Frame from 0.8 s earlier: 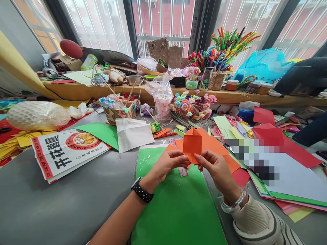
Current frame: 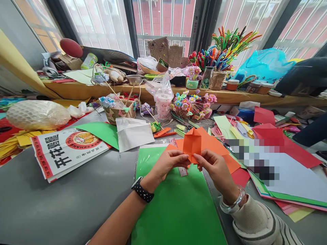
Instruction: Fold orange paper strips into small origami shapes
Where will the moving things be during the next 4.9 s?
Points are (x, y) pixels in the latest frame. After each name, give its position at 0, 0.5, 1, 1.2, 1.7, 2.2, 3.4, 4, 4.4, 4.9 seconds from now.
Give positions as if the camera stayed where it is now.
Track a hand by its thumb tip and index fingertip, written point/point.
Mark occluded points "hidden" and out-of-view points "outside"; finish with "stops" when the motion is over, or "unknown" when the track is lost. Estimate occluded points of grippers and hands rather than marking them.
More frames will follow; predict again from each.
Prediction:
left hand: (189, 156)/(190, 159) (189, 156)/(189, 159) (190, 156)/(188, 161) (191, 157)/(187, 162) (191, 159)/(191, 163) (192, 160)/(191, 165) (192, 159)/(188, 165) (190, 154)/(189, 163) (194, 160)/(191, 166) (189, 154)/(187, 162)
right hand: (196, 156)/(198, 162) (196, 155)/(197, 161) (194, 156)/(195, 162) (194, 157)/(193, 161) (195, 156)/(192, 158) (195, 156)/(193, 158) (194, 158)/(190, 157) (195, 158)/(189, 155) (195, 156)/(192, 161) (202, 150)/(196, 156)

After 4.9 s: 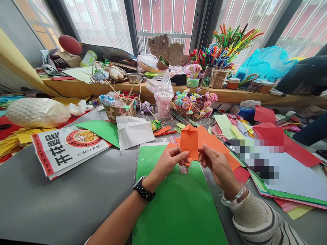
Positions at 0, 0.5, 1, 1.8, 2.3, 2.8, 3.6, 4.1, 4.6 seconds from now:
left hand: (190, 152)/(188, 160) (189, 152)/(188, 159) (191, 154)/(188, 160) (193, 157)/(189, 159) (194, 161)/(186, 156) (192, 157)/(186, 148) (194, 157)/(187, 147) (196, 161)/(189, 150) (196, 161)/(189, 150)
right hand: (203, 148)/(197, 154) (198, 156)/(192, 154) (196, 157)/(193, 156) (194, 154)/(194, 156) (193, 155)/(193, 158) (193, 154)/(192, 159) (192, 153)/(192, 159) (197, 151)/(198, 164) (196, 151)/(198, 164)

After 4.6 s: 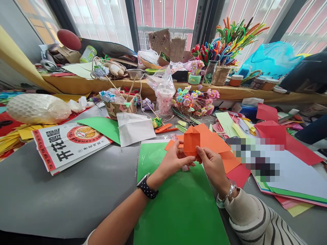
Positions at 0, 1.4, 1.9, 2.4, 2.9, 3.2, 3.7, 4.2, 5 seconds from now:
small folded orange origami paper: (192, 144) (190, 144) (189, 145) (189, 144) (188, 144) (186, 142) (187, 146) (183, 145) (189, 147)
left hand: (197, 158)/(190, 147) (196, 159)/(188, 146) (196, 158)/(188, 145) (196, 158)/(189, 145) (195, 157)/(187, 143) (194, 155)/(186, 142) (196, 158)/(189, 146) (191, 150)/(185, 143) (183, 144)/(183, 145)
right hand: (198, 148)/(199, 161) (196, 153)/(196, 151) (194, 153)/(195, 157) (196, 152)/(196, 155) (197, 151)/(197, 151) (196, 152)/(195, 145) (197, 150)/(197, 158) (193, 154)/(195, 158) (201, 149)/(200, 153)

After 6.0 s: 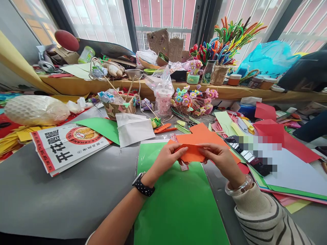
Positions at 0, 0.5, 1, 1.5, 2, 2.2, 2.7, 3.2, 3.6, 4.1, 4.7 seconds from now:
left hand: (189, 149)/(192, 152) (186, 144)/(191, 153) (188, 147)/(190, 149) (188, 150)/(191, 149) (187, 149)/(188, 150) (188, 150)/(188, 150) (188, 151)/(188, 151) (189, 152)/(191, 153) (187, 149)/(189, 153) (184, 146)/(185, 149) (182, 144)/(184, 149)
right hand: (201, 150)/(196, 147) (200, 152)/(195, 148) (199, 150)/(193, 147) (197, 151)/(193, 151) (196, 151)/(191, 152) (196, 151)/(191, 153) (195, 150)/(192, 154) (194, 152)/(193, 156) (194, 151)/(196, 156) (196, 149)/(198, 155) (202, 144)/(200, 151)

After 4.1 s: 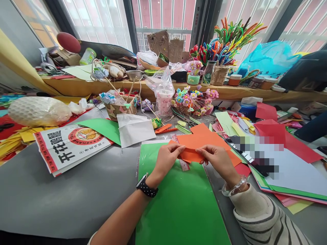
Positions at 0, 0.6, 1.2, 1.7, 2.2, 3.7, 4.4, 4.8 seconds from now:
small folded orange origami paper: (192, 155) (191, 152) (192, 157) (192, 162) (192, 155) (188, 149) (190, 153) (190, 153)
left hand: (184, 146)/(186, 150) (183, 144)/(185, 149) (189, 152)/(191, 154) (190, 155)/(193, 157) (186, 149)/(189, 153) (189, 149)/(188, 146) (191, 152)/(192, 154) (192, 152)/(193, 153)
right hand: (197, 149)/(199, 155) (203, 144)/(201, 151) (196, 151)/(196, 154) (192, 156)/(194, 160) (199, 149)/(200, 153) (198, 150)/(197, 151) (198, 150)/(193, 150) (197, 151)/(193, 148)

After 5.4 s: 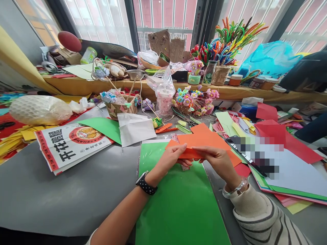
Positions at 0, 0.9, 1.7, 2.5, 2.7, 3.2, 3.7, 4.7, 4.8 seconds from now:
left hand: (188, 144)/(192, 156) (192, 152)/(191, 152) (191, 151)/(191, 152) (190, 152)/(190, 153) (190, 152)/(189, 153) (189, 151)/(191, 154) (189, 150)/(190, 153) (186, 147)/(185, 151) (185, 146)/(185, 151)
right hand: (200, 152)/(193, 148) (196, 152)/(192, 152) (195, 151)/(192, 152) (195, 149)/(193, 155) (195, 149)/(193, 155) (193, 151)/(192, 155) (197, 147)/(195, 152) stops

